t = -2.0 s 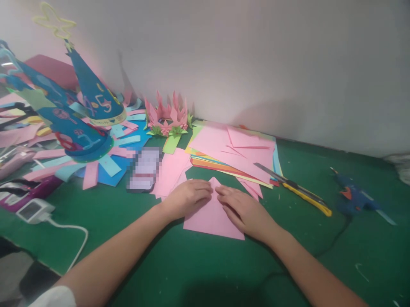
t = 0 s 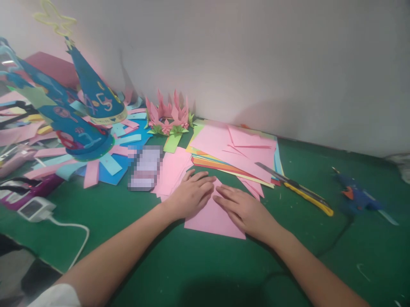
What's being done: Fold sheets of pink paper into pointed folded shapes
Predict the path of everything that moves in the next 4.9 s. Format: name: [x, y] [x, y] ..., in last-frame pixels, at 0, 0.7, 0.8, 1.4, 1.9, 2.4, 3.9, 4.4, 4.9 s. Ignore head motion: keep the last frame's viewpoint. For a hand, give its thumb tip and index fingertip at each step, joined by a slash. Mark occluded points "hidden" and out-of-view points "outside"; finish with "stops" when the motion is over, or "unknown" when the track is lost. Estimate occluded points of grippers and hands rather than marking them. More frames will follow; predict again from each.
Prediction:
left hand: [210, 193]/[214, 192] [206, 192]/[193, 201] [205, 193]/[191, 202] [193, 191]/[185, 173] [185, 168]/[187, 164] [208, 195]/[213, 194] [208, 198]/[219, 191] stops

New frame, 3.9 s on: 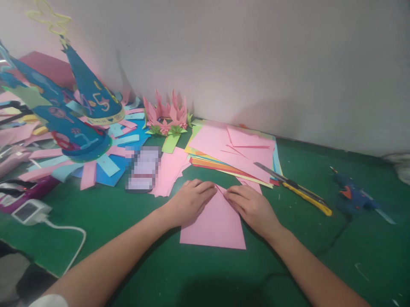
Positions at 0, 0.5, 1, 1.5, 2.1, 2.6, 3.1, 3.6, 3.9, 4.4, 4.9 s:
right hand: [231, 198]/[223, 198] [232, 199]/[222, 198] [233, 199]/[222, 197] [232, 200]/[222, 198] [232, 200]/[223, 198] [231, 200]/[222, 198] [232, 199]/[225, 200] [232, 200]/[224, 200] [230, 199]/[220, 195] [237, 199]/[226, 197] [231, 196]/[229, 187]

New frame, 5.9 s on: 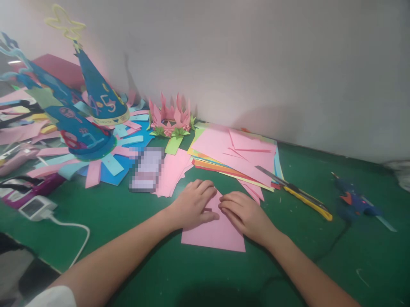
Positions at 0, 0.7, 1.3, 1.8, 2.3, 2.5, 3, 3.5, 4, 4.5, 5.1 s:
left hand: [220, 214]/[217, 195] [199, 184]/[200, 177] [205, 189]/[204, 192] [203, 192]/[207, 195] [202, 194]/[206, 198] [201, 194]/[205, 198] [201, 195]/[204, 200] [203, 196]/[205, 202] [200, 197]/[204, 202] [213, 199]/[205, 199] [211, 197]/[210, 198]

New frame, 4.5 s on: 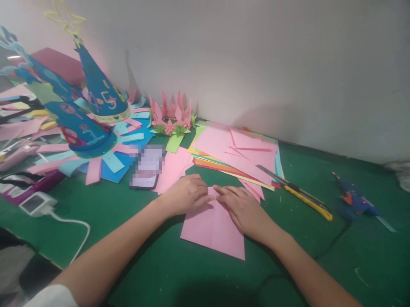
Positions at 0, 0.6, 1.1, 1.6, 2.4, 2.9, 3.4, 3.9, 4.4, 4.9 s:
pink paper sheet with folded corners: [214, 220] [214, 220] [214, 220] [214, 220] [214, 220] [214, 221] [219, 219] [231, 217] [222, 203] [216, 197]
left hand: [214, 197]/[206, 198] [211, 195]/[210, 197] [202, 193]/[191, 199] [204, 193]/[199, 191] [211, 198]/[212, 204] [212, 199]/[210, 204] [211, 199]/[210, 204] [217, 216]/[209, 207] [210, 220]/[210, 208] [214, 222]/[206, 208]
right hand: [227, 204]/[216, 201] [228, 205]/[217, 201] [228, 204]/[216, 201] [229, 204]/[217, 201] [228, 205]/[216, 199] [229, 204]/[216, 195] [227, 202]/[220, 197] [212, 216]/[210, 196] [217, 221]/[203, 217] [227, 213]/[214, 217]

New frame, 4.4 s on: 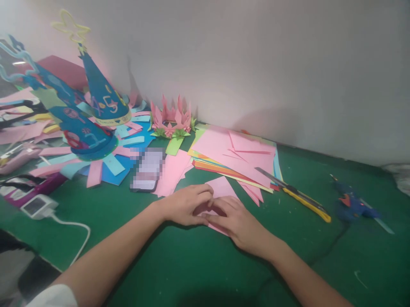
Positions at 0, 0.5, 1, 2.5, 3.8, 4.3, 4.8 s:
pink paper sheet with folded corners: [221, 205] [215, 200] [212, 197] [216, 201] [216, 201] [217, 200] [210, 203]
left hand: [209, 222]/[209, 210] [214, 224]/[205, 210] [219, 218]/[215, 209] [223, 224]/[222, 207] [224, 224]/[218, 205] [221, 226]/[218, 205] [222, 224]/[214, 186]
right hand: [216, 223]/[202, 219] [226, 215]/[213, 219] [226, 203]/[229, 203] [229, 198]/[225, 180] [232, 195]/[230, 182] [230, 198]/[223, 181] [225, 212]/[209, 200]

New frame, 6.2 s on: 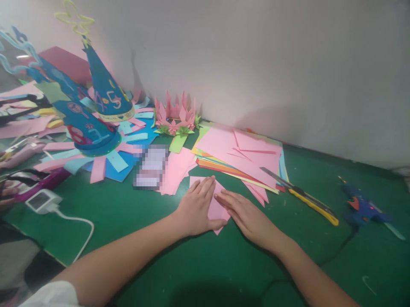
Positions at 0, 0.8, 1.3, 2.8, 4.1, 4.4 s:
left hand: [227, 223]/[217, 184] [228, 222]/[218, 186] [227, 223]/[219, 188] [226, 224]/[219, 193] [226, 224]/[217, 200] [220, 201]/[216, 199]

